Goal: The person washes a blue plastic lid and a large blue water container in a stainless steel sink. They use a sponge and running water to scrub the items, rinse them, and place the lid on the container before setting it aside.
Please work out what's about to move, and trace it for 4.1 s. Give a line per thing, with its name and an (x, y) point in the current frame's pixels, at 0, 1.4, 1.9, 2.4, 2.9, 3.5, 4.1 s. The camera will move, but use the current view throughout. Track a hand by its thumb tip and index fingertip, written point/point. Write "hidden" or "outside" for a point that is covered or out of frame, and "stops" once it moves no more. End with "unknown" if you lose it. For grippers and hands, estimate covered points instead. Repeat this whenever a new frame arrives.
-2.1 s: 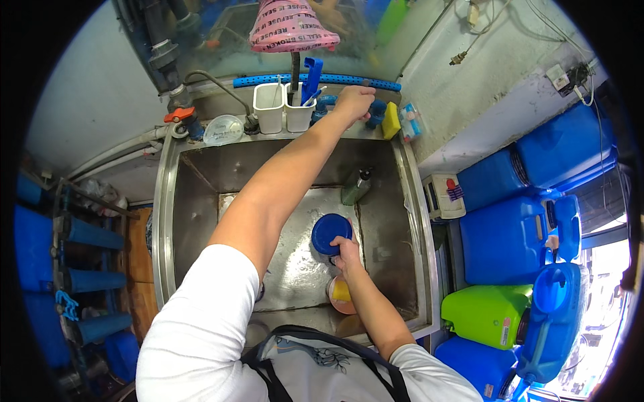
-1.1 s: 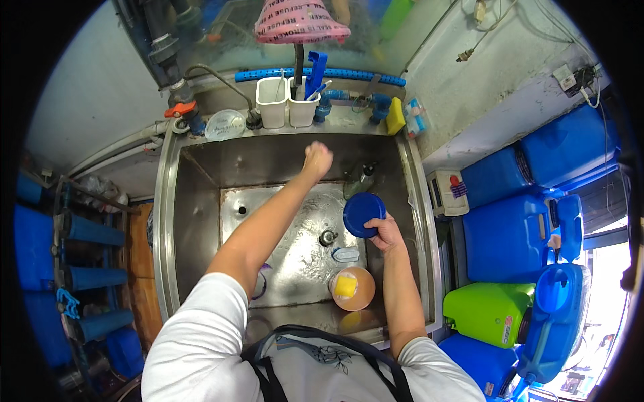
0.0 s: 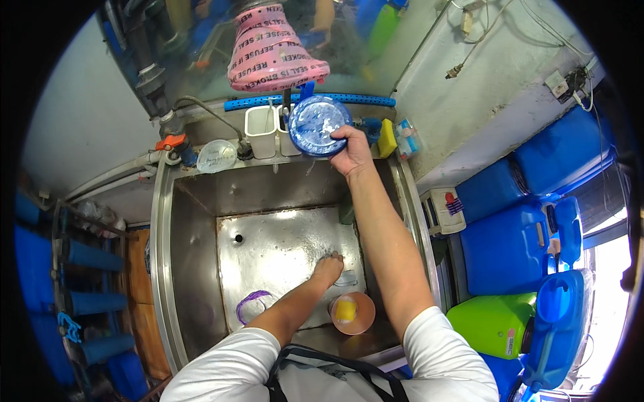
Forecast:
large round blue lid: (320, 126) (416, 360) (456, 365) outside outside outside outside
small blue cap: hidden (295, 311) (291, 320) (453, 397) outside outside outside
left hand: (336, 265)/(336, 261) (293, 301)/(292, 290) (290, 318)/(289, 299) (431, 379)/(446, 365) (516, 396)/(515, 388) (549, 332)/(543, 323) (543, 352)/(539, 337)
right hand: (333, 132)/(324, 114) (412, 352)/(422, 326) (450, 347)/(471, 332) (530, 399)/(546, 383) (506, 399)/(518, 395) (520, 383)/(528, 387) (527, 392)/(528, 393)

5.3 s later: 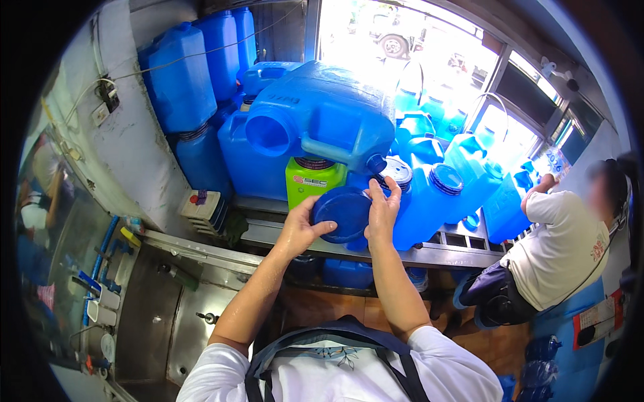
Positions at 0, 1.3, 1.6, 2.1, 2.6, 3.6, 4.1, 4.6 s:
large round blue lid: (341, 214) (265, 126) (280, 133) (281, 135) (295, 135) (290, 141) (308, 141) (286, 139)
small blue cap: (375, 163) (375, 163) (375, 163) (375, 163) (375, 163) (375, 163) (375, 163) (417, 163)
blue water container marked ENZO: (322, 116) (328, 110) (331, 109) (332, 111) (338, 110) (334, 112) (344, 115) (340, 122)
left hand: (339, 229)/(331, 194) (282, 113)/(235, 128) (284, 163)/(287, 124) (275, 110)/(248, 144) (290, 172)/(308, 121) (305, 127)/(244, 138) (300, 166)/(281, 119) (298, 171)/(253, 142)
right hand: (374, 180)/(384, 177) (325, 158)/(316, 142) (337, 157)/(326, 142) (340, 160)/(328, 145) (346, 162)/(336, 146) (348, 163)/(338, 148) (344, 167)/(344, 148) (307, 151)/(349, 144)

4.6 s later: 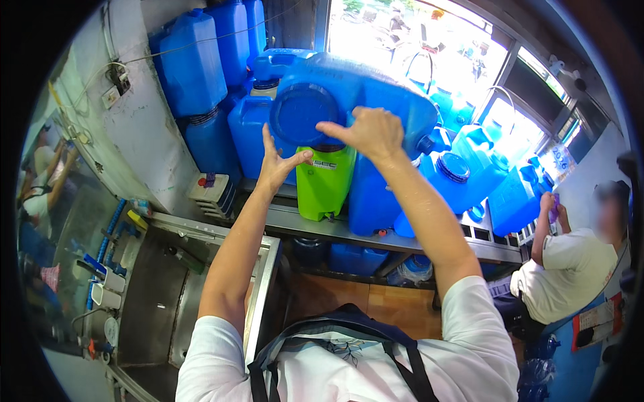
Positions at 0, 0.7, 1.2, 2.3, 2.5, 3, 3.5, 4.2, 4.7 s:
large round blue lid: (305, 115) (378, 228) (421, 308) (455, 363) (453, 375) (460, 389) outside outside outside
small blue cap: (427, 145) (480, 312) (483, 373) outside outside outside hidden hidden hidden
blue water container marked ENZO: (352, 106) (459, 214) (426, 334) (422, 380) (426, 389) outside outside outside outside
left hand: (310, 152)/(265, 124) (411, 263)/(339, 123) (406, 340)/(436, 293) (429, 376)/(461, 355) (423, 377)/(457, 375) (430, 388)/(467, 389) outside/(465, 397) (397, 379)/(400, 361) (397, 378)/(402, 361)
right hand: (320, 131)/(361, 127) (592, 111)/(572, 139) (448, 310)/(446, 324) (450, 384)/(443, 389) (453, 390)/(445, 396) (454, 399)/outside outside outside outside

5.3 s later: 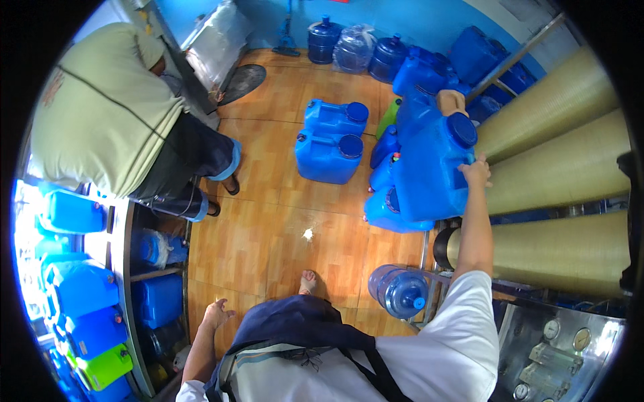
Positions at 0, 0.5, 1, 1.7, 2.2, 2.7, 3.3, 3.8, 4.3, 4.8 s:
blue water container marked ARIS: hidden hidden hidden (324, 393) (324, 393) (330, 379) outside outside outside outside
left hand: (234, 315)/(224, 301) (229, 325)/(213, 307) outside outside (320, 388)/(321, 381) (322, 383)/(325, 375) outside outside outside outside
right hand: (463, 168)/(484, 154) (252, 274)/(228, 270) outside outside outside outside outside (251, 398)/(256, 396) outside outside

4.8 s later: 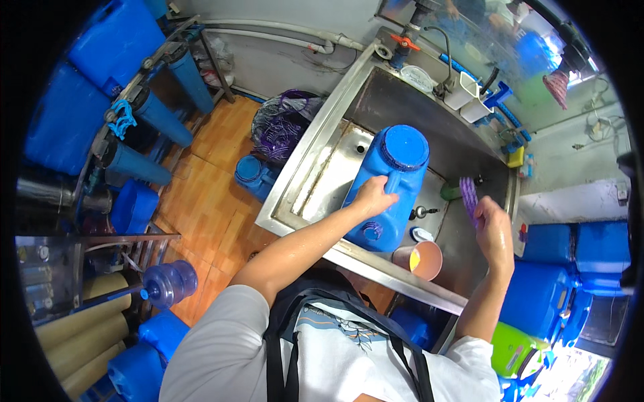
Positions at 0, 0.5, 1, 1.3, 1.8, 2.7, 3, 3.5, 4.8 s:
purple plastic seal strip: (470, 201) (297, 101) (255, 117) (273, 130) hidden hidden hidden hidden hidden
black bin with clear liner: (284, 125) (284, 125) (284, 125) (284, 125) (293, 132) (315, 165) (316, 166) (298, 138) (297, 137)
left hand: (395, 198)/(390, 193) (197, 240)/(197, 224) (174, 225)/(175, 211) (182, 198)/(184, 188) (201, 180)/(201, 172) (219, 174)/(220, 169) (235, 162)/(238, 156) (276, 157)/(279, 156) (245, 160)/(247, 142)
right hand: (485, 216)/(482, 213) (312, 100)/(285, 70) (271, 107)/(261, 95) (279, 132)/(276, 128) (285, 138)/(289, 127) (286, 169)/(295, 164) (296, 172)/(304, 169) (298, 161)/(311, 148) (278, 129)/(281, 127)

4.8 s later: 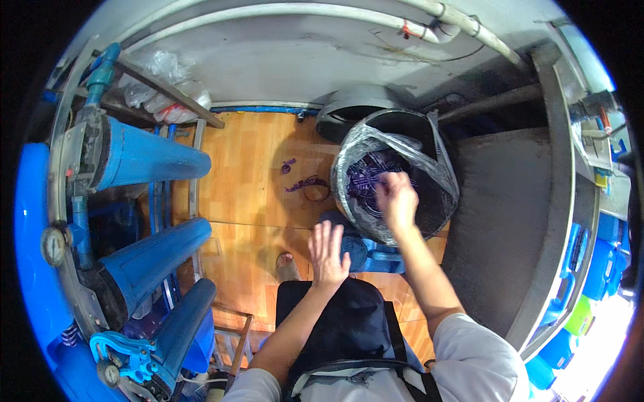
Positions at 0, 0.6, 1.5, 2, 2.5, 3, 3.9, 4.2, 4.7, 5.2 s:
purple plastic seal ring: (311, 187) (311, 187) (316, 194) (295, 201) (302, 210) (301, 207) (398, 218) hidden hidden hidden
small purple seal scrap: (287, 167) (287, 167) (287, 167) (289, 178) (281, 187) (280, 187) (328, 224) hidden hidden hidden
left hand: (346, 254)/(338, 228) (286, 255)/(276, 248) (296, 243)/(288, 234) (298, 247)/(293, 241) (293, 240)/(290, 236) (285, 197)/(283, 187) (332, 236)/(326, 229) (393, 224)/(393, 199) (397, 314)/(393, 296) (333, 396)/(324, 383)
right hand: (380, 191)/(382, 183) (308, 209)/(319, 182) (299, 191)/(299, 186) (290, 180)/(290, 171) (305, 198)/(306, 198) (300, 190)/(306, 191) (398, 210)/(405, 213) (409, 198)/(412, 185) (561, 197)/(569, 188) (535, 310)/(557, 277)

